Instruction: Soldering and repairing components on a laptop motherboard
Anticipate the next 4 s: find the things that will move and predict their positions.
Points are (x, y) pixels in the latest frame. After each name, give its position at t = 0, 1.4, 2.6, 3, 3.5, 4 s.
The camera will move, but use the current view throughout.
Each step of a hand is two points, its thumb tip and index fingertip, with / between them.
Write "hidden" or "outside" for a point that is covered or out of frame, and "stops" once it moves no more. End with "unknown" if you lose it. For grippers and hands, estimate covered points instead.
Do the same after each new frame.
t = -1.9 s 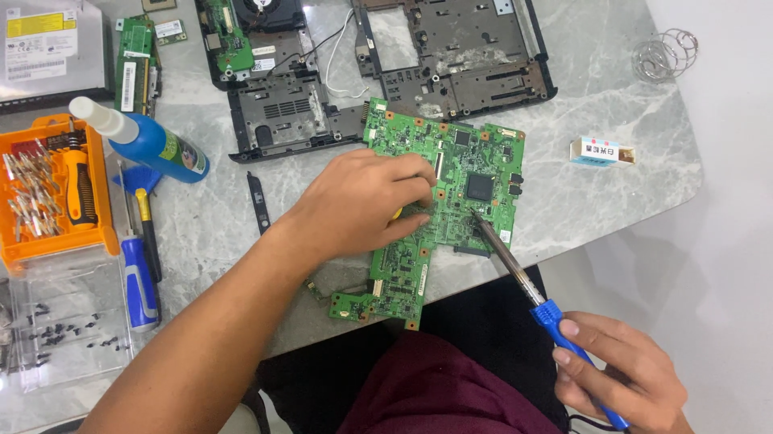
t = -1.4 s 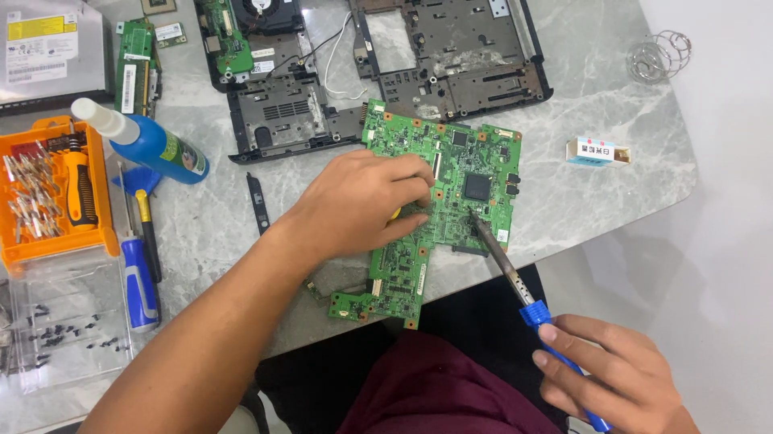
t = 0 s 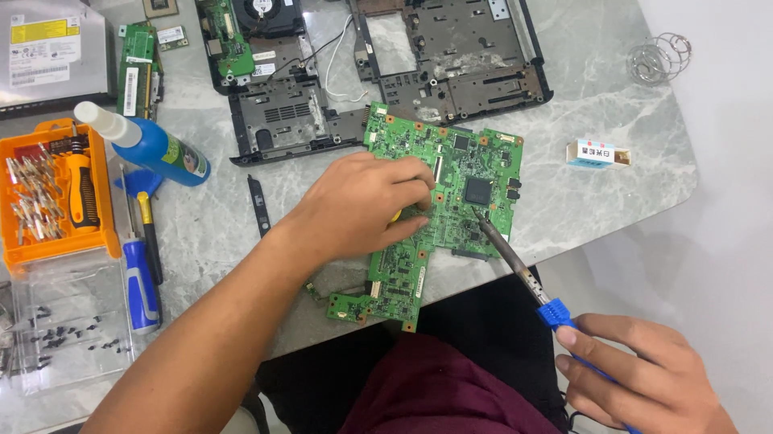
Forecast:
blue-handled soldering iron: (553, 315) (611, 299) (551, 107) (537, 109) (760, 196) (723, 171)
green laptop motherboard: (436, 210) (436, 210) (427, 213) (421, 206) (498, 199) (517, 142)
yellow solder wire spool: (396, 216) (399, 216) (407, 388) (409, 347) (383, 339) (365, 251)
left hand: (422, 218)/(418, 209) (426, 220)/(424, 208) (413, 346)/(421, 330) (391, 306)/(425, 308) (372, 302)/(396, 311) (365, 206)/(362, 240)
right hand: (561, 380)/(570, 364) (659, 387)/(630, 359) (518, 164)/(536, 177) (496, 166)/(513, 179) (723, 243)/(688, 261) (682, 240)/(648, 255)

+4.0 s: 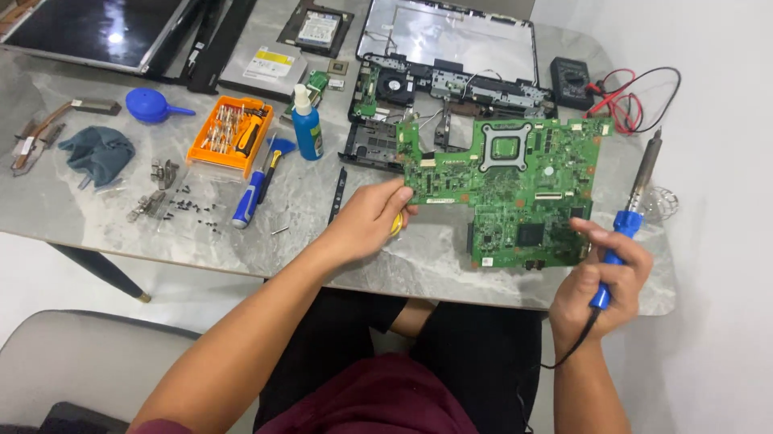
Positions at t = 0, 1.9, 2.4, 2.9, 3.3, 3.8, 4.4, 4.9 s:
blue-handled soldering iron: (627, 223) (639, 221) (587, 214) (537, 207) (536, 208) (557, 207) (548, 205) (544, 202)
green laptop motherboard: (517, 190) (485, 194) stops
yellow solder wire spool: (397, 223) (389, 153) (389, 149) (393, 156) (397, 161) (401, 168) hidden hidden
left hand: (410, 192)/(399, 216) (410, 168)/(403, 159) (407, 149)/(406, 149) (407, 162)/(403, 163) (408, 160)/(405, 166) (405, 155)/(406, 162) (405, 151)/(402, 164) (409, 154)/(409, 166)
right hand: (599, 261)/(583, 279) (626, 238)/(611, 262) unknown

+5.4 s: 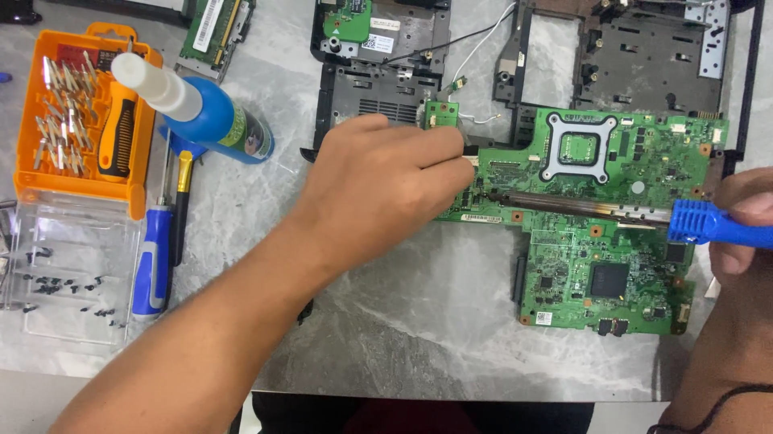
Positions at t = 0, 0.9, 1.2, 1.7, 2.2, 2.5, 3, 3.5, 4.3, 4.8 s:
blue-handled soldering iron: (691, 222) (690, 222) (689, 222) (688, 222) (692, 225) (690, 222) (692, 214) (681, 217) stops
left hand: (415, 150)/(429, 190) (433, 146)/(437, 189) (421, 150)/(430, 193) (410, 149)/(429, 196) (418, 159)/(436, 191) (428, 168)/(437, 186) (438, 171)/(456, 173) (431, 172)/(450, 182) (418, 175)/(440, 186) (420, 170)/(442, 184)
right hand: (717, 249)/(722, 220) (722, 237)/(735, 213) (727, 232)/(730, 210) (711, 233)/(731, 209) (727, 222)/(720, 210) (742, 217)/(735, 221) outside/(747, 206) (769, 235)/(733, 210) (738, 242)/(721, 206) (746, 258)/(734, 208)

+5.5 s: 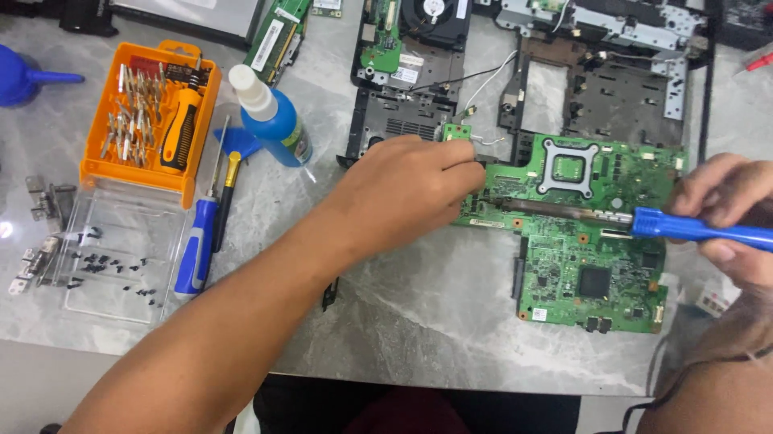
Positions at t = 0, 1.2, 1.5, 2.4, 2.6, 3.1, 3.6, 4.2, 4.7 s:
blue-handled soldering iron: (647, 223) (626, 248) (626, 248) (600, 292) (592, 302) (592, 302) (595, 306) (601, 309) (599, 315)
left hand: (448, 185)/(463, 186) (435, 186)/(448, 193) stops
right hand: (707, 245)/(719, 219) (666, 282)/(690, 265) (668, 284)/(693, 267) (633, 338)/(658, 340) (617, 356)/(638, 351) (616, 348)/(646, 348) (622, 351)/(649, 353) (632, 357)/(655, 359) (627, 363)/(656, 370)

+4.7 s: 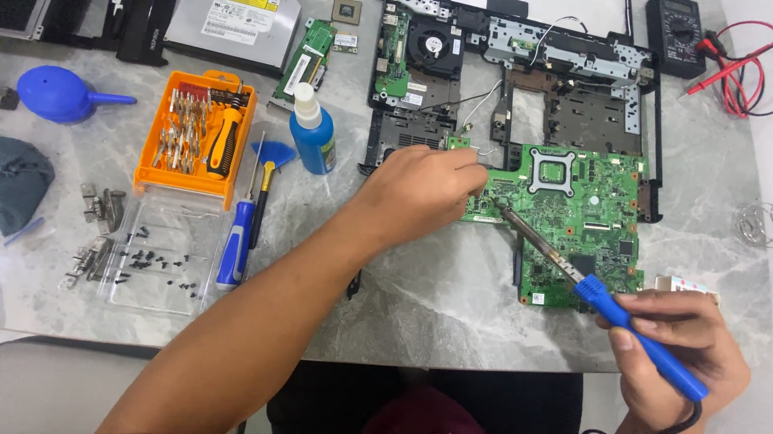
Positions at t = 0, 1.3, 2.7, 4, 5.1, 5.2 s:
blue-handled soldering iron: (589, 289) (571, 286) (583, 289) (658, 296) (616, 249) (615, 243)
left hand: (443, 185)/(456, 192) (445, 186)/(456, 191) (451, 190)/(454, 197) (458, 185)/(467, 174) (462, 176)/(475, 176) (464, 176)/(477, 174)
right hand: (616, 327)/(641, 330) (594, 326)/(615, 333) (609, 327)/(631, 330) (691, 339)/(723, 353) (700, 268)/(722, 280) (702, 258)/(721, 271)

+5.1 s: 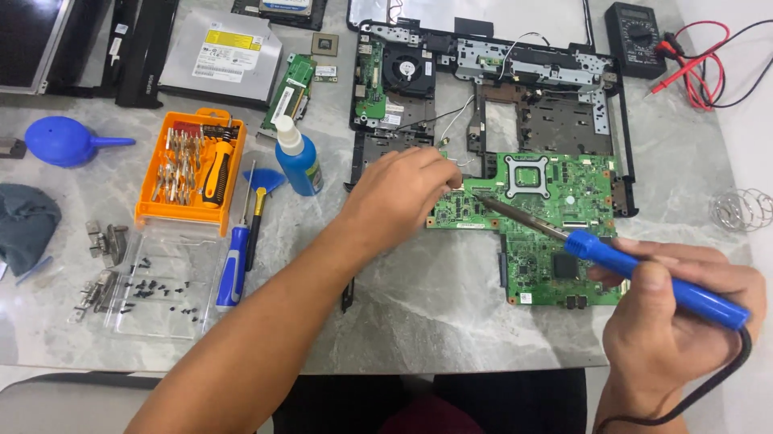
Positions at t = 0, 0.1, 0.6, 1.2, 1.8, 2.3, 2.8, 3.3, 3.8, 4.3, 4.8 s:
blue-handled soldering iron: (581, 244) (579, 239) (573, 225) (572, 212) (569, 199) (567, 199) (574, 205) stops
left hand: (439, 187)/(451, 186) (441, 187)/(452, 184) (444, 189)/(452, 190) (443, 188)/(451, 191) (440, 189)/(448, 191) (424, 191)/(446, 193) (429, 188)/(458, 180) (437, 188)/(463, 169) (432, 187)/(468, 169) (422, 191)/(473, 161) (417, 190)/(476, 164)
right hand: (655, 255)/(677, 265) (655, 246)/(675, 257) (643, 217)/(663, 234) (644, 194)/(661, 210) (646, 165)/(656, 186) (639, 166)/(652, 183) (652, 182)/(661, 199) (656, 187)/(669, 199) (650, 181)/(661, 203) (651, 183)/(665, 201) (654, 181)/(667, 197)

